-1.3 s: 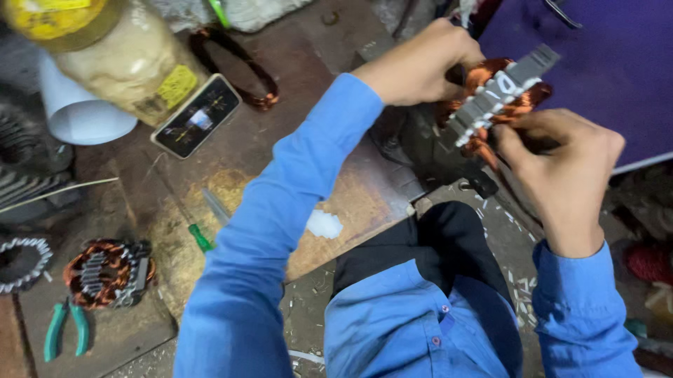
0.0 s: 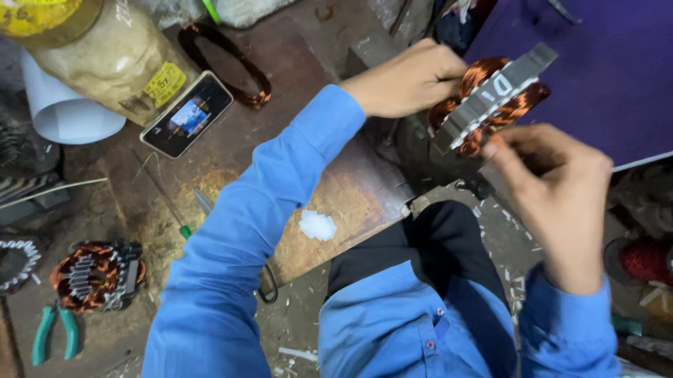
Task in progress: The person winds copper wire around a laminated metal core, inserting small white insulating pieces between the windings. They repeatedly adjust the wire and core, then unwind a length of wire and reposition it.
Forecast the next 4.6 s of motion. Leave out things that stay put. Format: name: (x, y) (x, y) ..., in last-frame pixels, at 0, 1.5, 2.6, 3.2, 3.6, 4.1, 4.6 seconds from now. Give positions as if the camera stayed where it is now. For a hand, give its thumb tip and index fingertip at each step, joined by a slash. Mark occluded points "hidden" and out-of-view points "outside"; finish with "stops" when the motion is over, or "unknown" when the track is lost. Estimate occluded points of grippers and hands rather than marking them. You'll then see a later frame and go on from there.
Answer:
copper wire coil: (478, 142) (471, 144) (476, 152) (508, 163) (520, 162) stops
left hand: (469, 89)/(470, 85) (423, 115)/(436, 95) (437, 108)/(457, 87) (432, 92)/(455, 74) (426, 102)/(433, 81) (430, 102)/(446, 85) (343, 132)/(345, 126)
right hand: (493, 148)/(499, 143) (474, 148)/(478, 143) (492, 139)/(505, 131) (493, 197)/(508, 178) (480, 198)/(487, 182) (484, 182)/(487, 159) (404, 241)/(418, 220)

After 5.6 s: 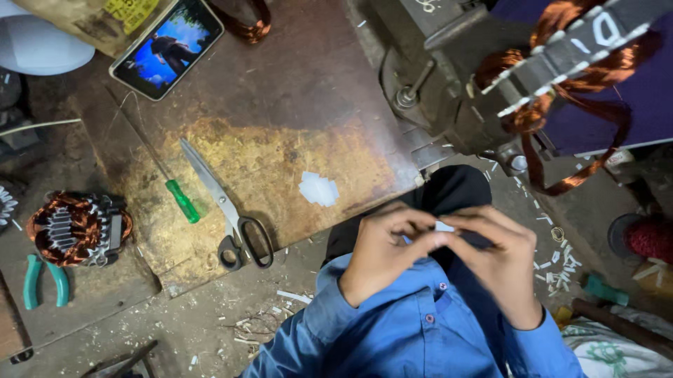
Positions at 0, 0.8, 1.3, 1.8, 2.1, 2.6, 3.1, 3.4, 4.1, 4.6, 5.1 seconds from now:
copper wire coil: (573, 145) (573, 145) (573, 145) (573, 145) (573, 145) (573, 145) (573, 145) (573, 145) (573, 145) (542, 164) (563, 156)
small white insulating piece: (444, 226) (515, 128) (499, 111) (391, 162) (349, 181) (436, 215) (460, 228) (520, 174) hidden hidden hidden
left hand: (436, 237)/(438, 222) (488, 146)/(458, 59) (484, 138)/(463, 63) (567, 255)/(540, 229) (508, 256)/(494, 243) (431, 214)/(429, 209) (457, 235)/(459, 224) (412, 178)/(404, 168) (390, 153)/(383, 153) (532, 190)/(535, 167) (521, 173)/(537, 195)
right hand: (443, 233)/(448, 218) (535, 144)/(551, 142) (476, 144)/(515, 117) (367, 231)/(360, 196) (367, 213)/(361, 188) (439, 225)/(441, 212) (456, 240)/(460, 227) (526, 185)/(543, 184) (554, 94)/(575, 94) (518, 237)/(524, 218) (629, 165)/(565, 155)

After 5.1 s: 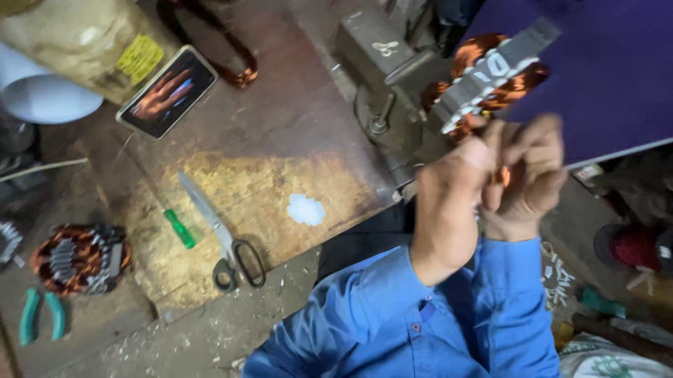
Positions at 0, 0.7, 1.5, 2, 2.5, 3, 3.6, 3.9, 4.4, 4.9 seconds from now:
copper wire coil: (503, 163) (491, 117) (480, 137) (478, 136) (467, 142) (481, 147) (482, 123) (468, 125) stops
left hand: (468, 178)/(490, 198) (461, 77)/(459, 78) (462, 86)/(468, 59) (446, 72)/(463, 52) (454, 72)/(457, 71) (438, 73)/(436, 60) (448, 87)/(468, 82) (433, 93)/(450, 85) (430, 96)/(453, 76) (445, 77)/(455, 67)
right hand: (561, 167)/(514, 165) (503, 90)/(521, 108) (507, 125)/(512, 113) (502, 121)/(510, 117) (493, 116)/(509, 112) (491, 115)/(548, 80) (497, 123)/(503, 110) (475, 122)/(476, 118) (473, 132)/(474, 132) (470, 135)/(473, 138)

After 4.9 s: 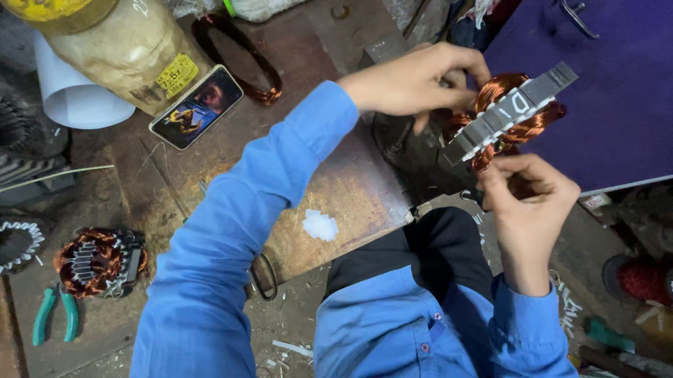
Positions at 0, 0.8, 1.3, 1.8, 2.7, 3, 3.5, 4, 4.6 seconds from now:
copper wire coil: (487, 158) (510, 162) (493, 168) (509, 165) (507, 174) (512, 181) (495, 189) (492, 176) (495, 169)
left hand: (464, 107)/(474, 98) (463, 118)/(468, 108) (466, 116)/(471, 102) (428, 151)/(461, 127) (489, 158)/(462, 117) (490, 155)/(460, 115) (492, 153)/(458, 110) (474, 166)/(454, 116) (457, 182)/(426, 146)
right hand: (486, 162)/(488, 165) (495, 178)/(498, 164) (500, 162)/(505, 151) (503, 196)/(513, 190) (531, 212)/(526, 191) (552, 224)/(539, 185) (511, 214)/(510, 201) (521, 198)/(516, 177) (526, 190)/(524, 169)

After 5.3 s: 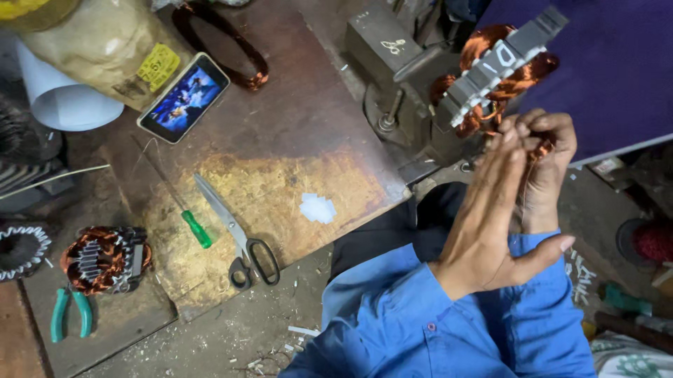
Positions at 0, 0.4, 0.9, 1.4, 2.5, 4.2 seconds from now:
copper wire coil: (515, 134) (487, 139) (507, 141) (503, 112) (486, 111) (489, 114)
left hand: (561, 238)/(498, 159) (453, 188)/(441, 167) (467, 148)/(484, 124) (483, 45)/(484, 47) (453, 67)/(455, 54) (372, 73)/(359, 74)
right hand: (540, 156)/(534, 135) (523, 159)/(512, 136) (538, 155)/(526, 132) (529, 88)/(562, 77) (504, 101)/(515, 96) (525, 131)/(537, 126)

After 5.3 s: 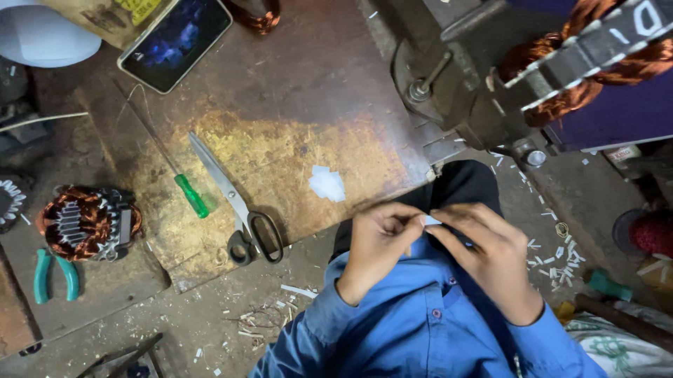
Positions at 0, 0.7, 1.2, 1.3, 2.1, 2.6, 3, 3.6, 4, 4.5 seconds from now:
small white insulating piece: (431, 220) (448, 230) (479, 224) (485, 223) (544, 211) (526, 191) (561, 170) outside (592, 83) hidden
left hand: (424, 221)/(425, 220) (451, 228)/(450, 213) (465, 233)/(463, 223) (463, 228)/(461, 220) (510, 19)/outside (512, 42)/(531, 20) (515, 39)/(534, 22) (535, 50)/(557, 13) (533, 49)/(570, 4) (531, 55)/(569, 4)
right hand: (434, 229)/(439, 212) (453, 229)/(452, 219) (461, 235)/(455, 240) (461, 233)/(455, 233) (550, 216)/(551, 219) (533, 200)/(536, 202) (575, 174)/(582, 183) outside (599, 108)/(612, 110) (586, 89)/(600, 91)

